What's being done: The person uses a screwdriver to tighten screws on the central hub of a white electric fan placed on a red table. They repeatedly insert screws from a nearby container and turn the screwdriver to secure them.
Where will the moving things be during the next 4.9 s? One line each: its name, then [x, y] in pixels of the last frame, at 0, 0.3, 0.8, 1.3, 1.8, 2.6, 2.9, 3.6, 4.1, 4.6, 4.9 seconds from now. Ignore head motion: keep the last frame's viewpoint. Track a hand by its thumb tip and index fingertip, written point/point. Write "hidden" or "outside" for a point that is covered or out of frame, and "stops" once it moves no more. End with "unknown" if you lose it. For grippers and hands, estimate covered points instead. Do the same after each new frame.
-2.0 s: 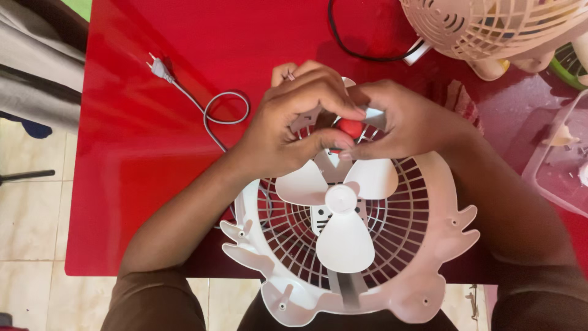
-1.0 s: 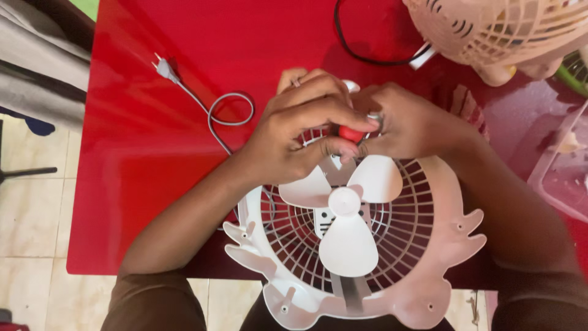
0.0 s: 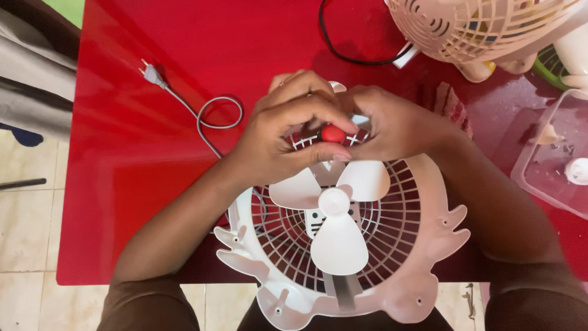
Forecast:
red and black screwdriver: [333, 135] [342, 149] [342, 134] [334, 129] [335, 130] [333, 145] [328, 135] [331, 151] [339, 194] [362, 240] [330, 228]
small metal screw: hidden hidden hidden hidden hidden hidden hidden hidden hidden [416, 235] [396, 228]
left hand: [349, 162]/[352, 128] [342, 156]/[361, 148] [349, 158]/[359, 129] [347, 153]/[350, 125] [350, 154]/[350, 120] [341, 162]/[349, 133] [330, 141]/[344, 126] [316, 150]/[309, 98] [339, 213]/[339, 138] [343, 272]/[353, 189] [284, 271]/[286, 164]
right hand: [335, 163]/[322, 133] [336, 167]/[334, 136] [342, 159]/[343, 141] [339, 158]/[337, 139] [333, 158]/[328, 131] [329, 173]/[332, 144] [321, 178]/[315, 137] [539, 166]/[545, 155] [569, 151]/[573, 147] [420, 240]/[454, 236] [393, 232]/[421, 232]

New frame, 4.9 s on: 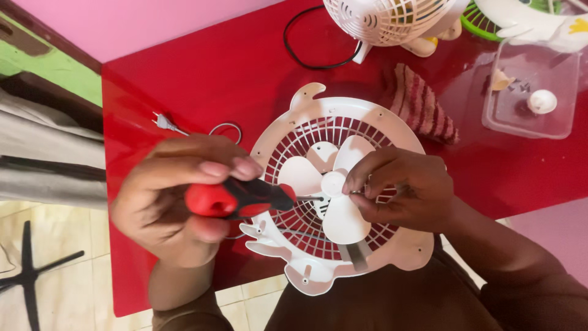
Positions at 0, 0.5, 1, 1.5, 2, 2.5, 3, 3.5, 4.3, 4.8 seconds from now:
red and black screwdriver: [253, 199] [223, 204] [225, 216] [207, 226] [204, 202] [202, 206] [217, 190] [230, 174] [190, 206] [195, 210]
small metal screw: [354, 193] [347, 199] [341, 195] hidden hidden hidden hidden hidden hidden hidden
small metal screw: hidden hidden hidden hidden hidden hidden hidden [386, 151] [338, 184] [331, 182]
left hand: [214, 230]/[216, 166] [161, 254]/[160, 172] [155, 274]/[159, 191] [178, 257]/[149, 200] [190, 206]/[167, 170] [186, 202]/[167, 170] [185, 210]/[171, 170] [171, 203]/[175, 141] [102, 253]/[97, 186] [117, 258]/[104, 195]
right hand: [354, 197]/[372, 189] [358, 198]/[376, 194] [357, 192]/[372, 190] [393, 166]/[407, 163] [498, 122]/[490, 115] [477, 147]/[475, 140] [475, 128]/[479, 121] [399, 151]/[400, 143] [349, 182]/[349, 172] [342, 183]/[343, 171]

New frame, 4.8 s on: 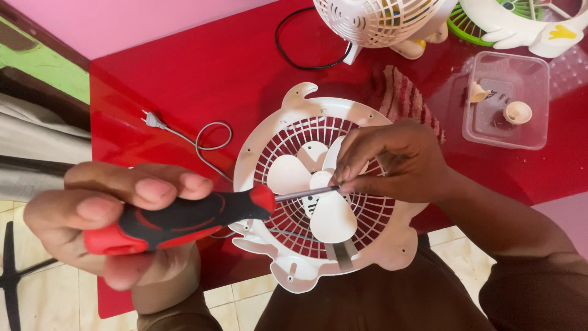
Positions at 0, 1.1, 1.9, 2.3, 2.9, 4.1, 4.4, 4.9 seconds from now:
red and black screwdriver: [202, 216] [176, 181] [178, 187] [178, 188] [161, 164] [182, 177] [190, 178] [193, 183]
small metal screw: hidden hidden hidden hidden [428, 117] [342, 170] [341, 171] [335, 171]
round white plastic cap: [517, 112] hidden [491, 125] [495, 126] hidden [511, 108] stops
left hand: [119, 268]/[106, 200] [221, 185]/[212, 156] [223, 190]/[212, 166] [220, 189]/[208, 165] [136, 193]/[112, 150] [100, 211]/[87, 159] [111, 214]/[105, 163] [121, 226]/[108, 165]
right hand: [348, 188]/[350, 176] [495, 118]/[497, 108] [497, 128]/[498, 120] [500, 131]/[505, 117] [428, 121]/[439, 107] [350, 172]/[359, 161] [350, 174]/[357, 164] [345, 177]/[353, 166]

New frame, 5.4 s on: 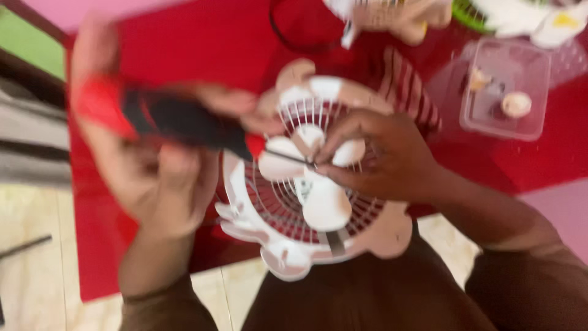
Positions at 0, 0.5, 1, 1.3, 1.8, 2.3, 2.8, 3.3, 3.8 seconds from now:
red and black screwdriver: [188, 124] [268, 121] [252, 128] [263, 147] [307, 190] [312, 190] stops
white fan housing with blades: [314, 173] [314, 173] [314, 173] [308, 151] [302, 154] [301, 152] [300, 152] [300, 151] [296, 147]
small metal screw: [312, 165] [307, 188] [284, 191] [291, 195] hidden hidden hidden hidden hidden
left hand: [178, 164]/[132, 63] [279, 153]/[266, 82] [265, 162]/[251, 91] [280, 180]/[266, 123] [314, 215]/[311, 171] [313, 214]/[317, 169] [314, 215]/[318, 170] [312, 205]/[316, 166] [298, 195]/[319, 172]
right hand: [323, 167]/[331, 147] [313, 200]/[302, 158] [345, 211]/[309, 163] [325, 218]/[301, 154] [344, 186]/[310, 150] [344, 193]/[298, 145] [339, 193]/[297, 144] [334, 192]/[296, 151] [330, 198]/[288, 139]

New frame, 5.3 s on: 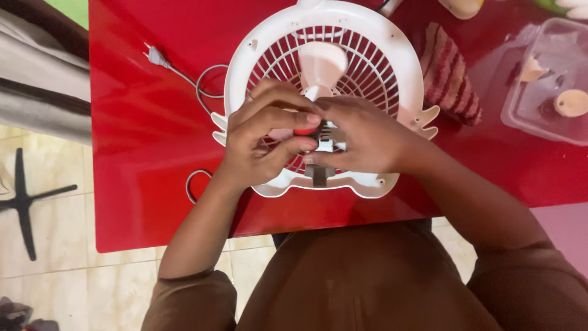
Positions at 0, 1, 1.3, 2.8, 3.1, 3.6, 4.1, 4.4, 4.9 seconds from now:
red and black screwdriver: [307, 129] [304, 143] [306, 143] [306, 148] [310, 144] [310, 140] [311, 142] [309, 144] [312, 147]
left hand: [322, 150]/[319, 122] [323, 168]/[295, 137] [321, 150]/[303, 134] [313, 165]/[312, 140] [320, 161]/[321, 131] [315, 157]/[323, 132] [314, 153]/[323, 133] [321, 167]/[315, 138] [324, 167]/[325, 139]
right hand: [308, 162]/[303, 128] [314, 162]/[312, 133] [309, 167]/[308, 136] [310, 169]/[302, 139] [312, 164]/[306, 133] [320, 161]/[311, 135] [310, 160]/[324, 130] [314, 165]/[317, 134] [312, 169]/[314, 140]

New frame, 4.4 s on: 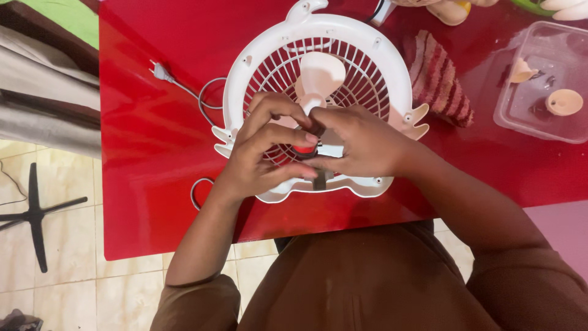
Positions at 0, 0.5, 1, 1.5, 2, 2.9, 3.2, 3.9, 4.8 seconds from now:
red and black screwdriver: [305, 147] [308, 150] [314, 145] [308, 148] [305, 142] [306, 147] [300, 139] [300, 136] [301, 145]
left hand: [318, 169]/[311, 140] [320, 168]/[320, 142] [318, 159]/[321, 137] [313, 164]/[316, 140] [311, 153]/[313, 128] [316, 169]/[308, 130] [305, 161]/[299, 131] [315, 158]/[288, 131] [311, 170]/[307, 137]
right hand: [312, 168]/[314, 138] [311, 172]/[312, 144] [310, 171]/[306, 151] [305, 169]/[312, 147] [308, 168]/[314, 138] [304, 169]/[314, 139] [305, 167]/[302, 134] [307, 168]/[305, 136] [309, 165]/[309, 129]

